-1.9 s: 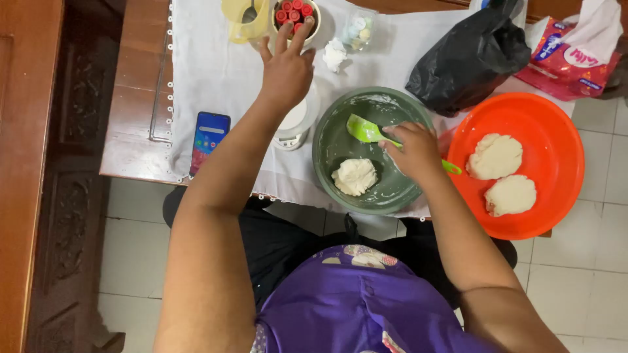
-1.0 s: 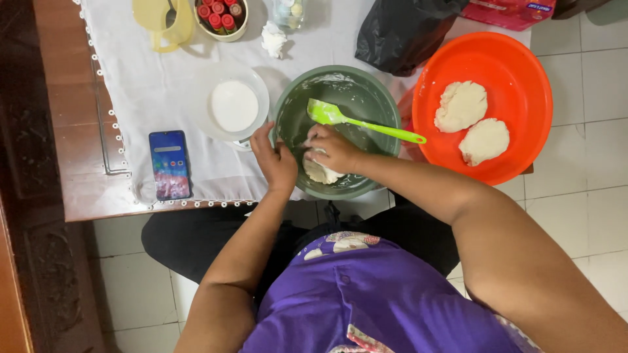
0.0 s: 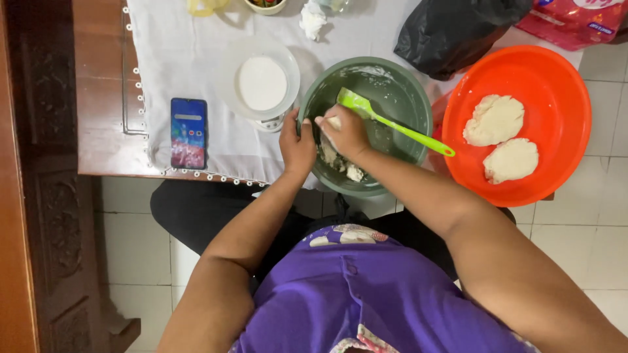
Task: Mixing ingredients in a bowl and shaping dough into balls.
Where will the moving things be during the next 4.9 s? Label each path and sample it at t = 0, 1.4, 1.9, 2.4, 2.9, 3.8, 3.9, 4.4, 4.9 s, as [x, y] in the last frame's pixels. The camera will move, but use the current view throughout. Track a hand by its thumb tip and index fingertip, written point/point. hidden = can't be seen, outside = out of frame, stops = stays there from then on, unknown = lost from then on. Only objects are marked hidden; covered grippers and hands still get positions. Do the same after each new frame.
white dough ball: [336, 137] [326, 166] [329, 167] [338, 165] hidden hidden hidden [330, 170] hidden
dark green mixing bowl: [365, 126] [362, 126] [359, 127] [358, 124] [355, 125] [355, 120] [352, 122] [353, 124] [348, 113]
left hand: [308, 121]/[301, 108] [302, 120]/[296, 110] [303, 119]/[296, 112] [297, 122]/[293, 111] [300, 125]/[293, 116] [296, 123]/[294, 116] [294, 124]/[293, 119] [293, 127]/[290, 122] [289, 117]/[287, 112]
right hand: [320, 124]/[326, 118] [317, 158]/[319, 157] [307, 143]/[311, 144] [330, 153]/[331, 142] [309, 159]/[321, 158] [304, 152]/[306, 148] [306, 152]/[308, 147] [312, 142]/[313, 143] [321, 165]/[336, 162]

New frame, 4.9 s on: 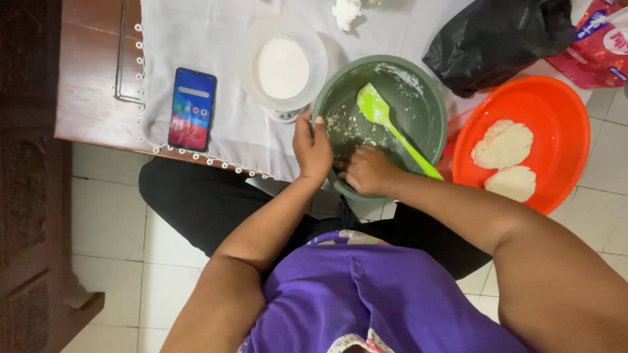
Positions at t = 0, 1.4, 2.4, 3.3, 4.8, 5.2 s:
lime green spatula: [396, 132] [396, 132] [396, 132] [396, 132] [439, 128] [437, 138]
white dough ball: hidden [377, 161] [395, 149] [279, 73] [285, 76] [285, 76]
dark green mixing bowl: [379, 126] [383, 127] [393, 129] [399, 131] [403, 136] [404, 137]
left hand: [319, 120]/[317, 114] [324, 123]/[321, 115] [334, 132]/[328, 124] [337, 138]/[334, 128] [337, 151]/[334, 152] [334, 153]/[329, 158]
right hand: [341, 175]/[356, 174] [375, 161]/[376, 139] [389, 145]/[408, 126] [287, 65]/[299, 47] [434, 131]/[437, 125] [428, 138]/[434, 138]

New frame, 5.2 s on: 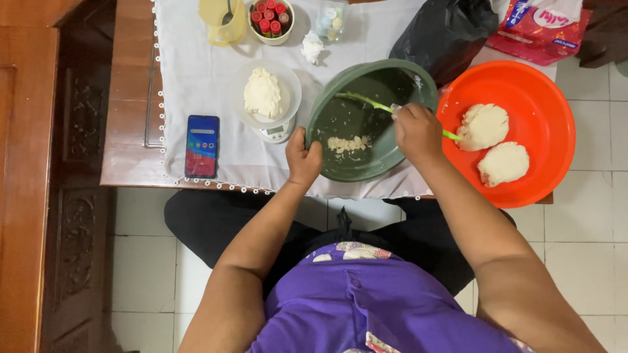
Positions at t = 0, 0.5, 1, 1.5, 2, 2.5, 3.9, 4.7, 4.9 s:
lime green spatula: [392, 111] [390, 122] [368, 127] [353, 125] [347, 137] [357, 145] [344, 143] [353, 145] [345, 141]
left hand: [315, 145]/[310, 149] [320, 138]/[317, 135] [368, 140]/[365, 141] [356, 160]/[358, 160] [347, 158]/[354, 154] [353, 170]/[360, 167] [342, 161]/[348, 158] [350, 165]/[356, 162] [340, 159]/[348, 156]
right hand: [392, 117]/[397, 116] [393, 125]/[391, 121] [368, 130]/[369, 123] [351, 111]/[355, 119] [374, 127]/[373, 127] [355, 115]/[359, 122] [385, 130]/[379, 127] [378, 109]/[373, 107] [382, 112]/[381, 116]

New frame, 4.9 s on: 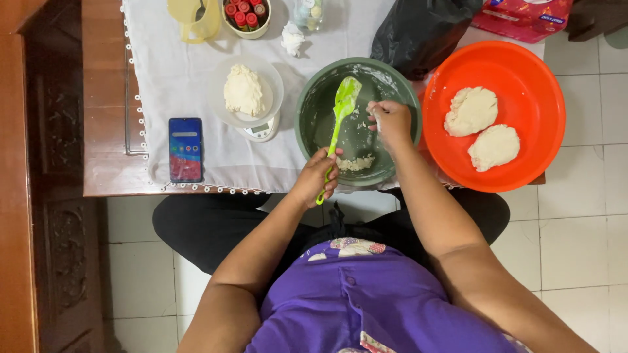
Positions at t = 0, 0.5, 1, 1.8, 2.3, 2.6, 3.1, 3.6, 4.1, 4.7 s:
lime green spatula: [335, 136] [343, 138] [343, 143] [346, 131] [342, 122] [338, 135] [342, 139] [342, 142] [341, 150] [333, 148]
left hand: [331, 155]/[340, 152] [338, 159]/[346, 156] [337, 164]/[345, 161] [340, 157]/[348, 153] [341, 152]/[340, 151] [332, 151]/[342, 153] [336, 155]/[348, 158] [332, 158]/[344, 163] [332, 164]/[342, 169] [319, 165]/[327, 171]
right hand: [372, 103]/[371, 107] [355, 108]/[369, 77] [373, 91]/[369, 87] [358, 101]/[358, 109] [358, 105]/[353, 114] [372, 110]/[366, 111] [363, 104]/[371, 90] [362, 110]/[368, 83] [380, 102]/[374, 101] [374, 101]/[371, 104]

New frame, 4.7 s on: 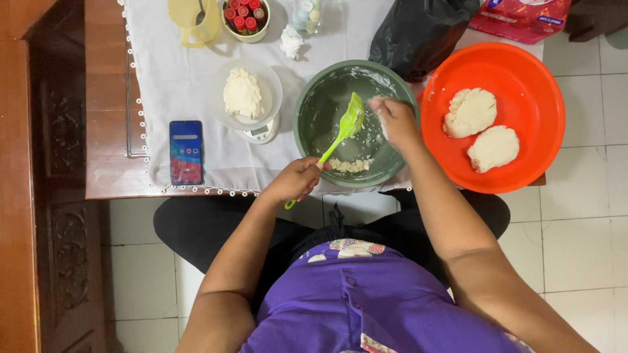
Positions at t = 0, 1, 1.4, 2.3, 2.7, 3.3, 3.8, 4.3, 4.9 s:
right hand: [372, 102]/[370, 104] [364, 103]/[363, 99] [377, 104]/[374, 106] [346, 122]/[346, 101] [359, 106]/[355, 107] [363, 99]/[364, 113] [363, 111]/[365, 108] [370, 111]/[371, 115] [360, 108]/[360, 110]

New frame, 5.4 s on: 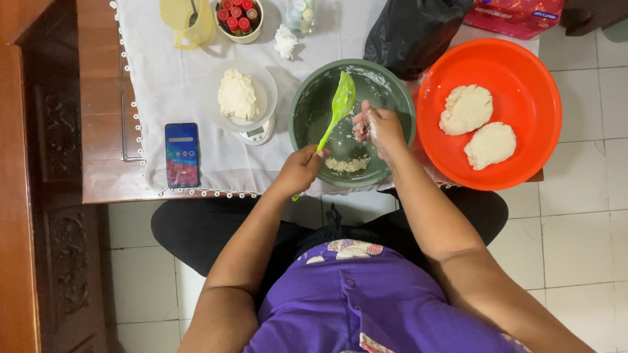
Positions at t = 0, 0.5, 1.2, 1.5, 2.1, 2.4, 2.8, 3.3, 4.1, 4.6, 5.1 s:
lime green spatula: [327, 134] [333, 134] [336, 136] [333, 138] [327, 150] [328, 158] [326, 158] [332, 155] [328, 155] [323, 153] [326, 148]
left hand: [318, 156]/[327, 156] [324, 156]/[335, 156] [329, 155]/[339, 157] [329, 153]/[339, 158] [321, 166]/[322, 172] [320, 172]/[320, 178] [318, 170]/[317, 179] [317, 172]/[323, 180] [319, 169]/[318, 179] [313, 169]/[318, 177] [311, 168]/[317, 174]
right hand: [367, 100]/[356, 119] [350, 104]/[345, 116] [343, 124]/[351, 127] [353, 109]/[349, 121] [350, 120]/[352, 105] [351, 128]/[356, 126] [358, 112]/[363, 107] [370, 97]/[364, 92] [358, 100]/[355, 114] [353, 105]/[353, 102] [359, 97]/[361, 105]

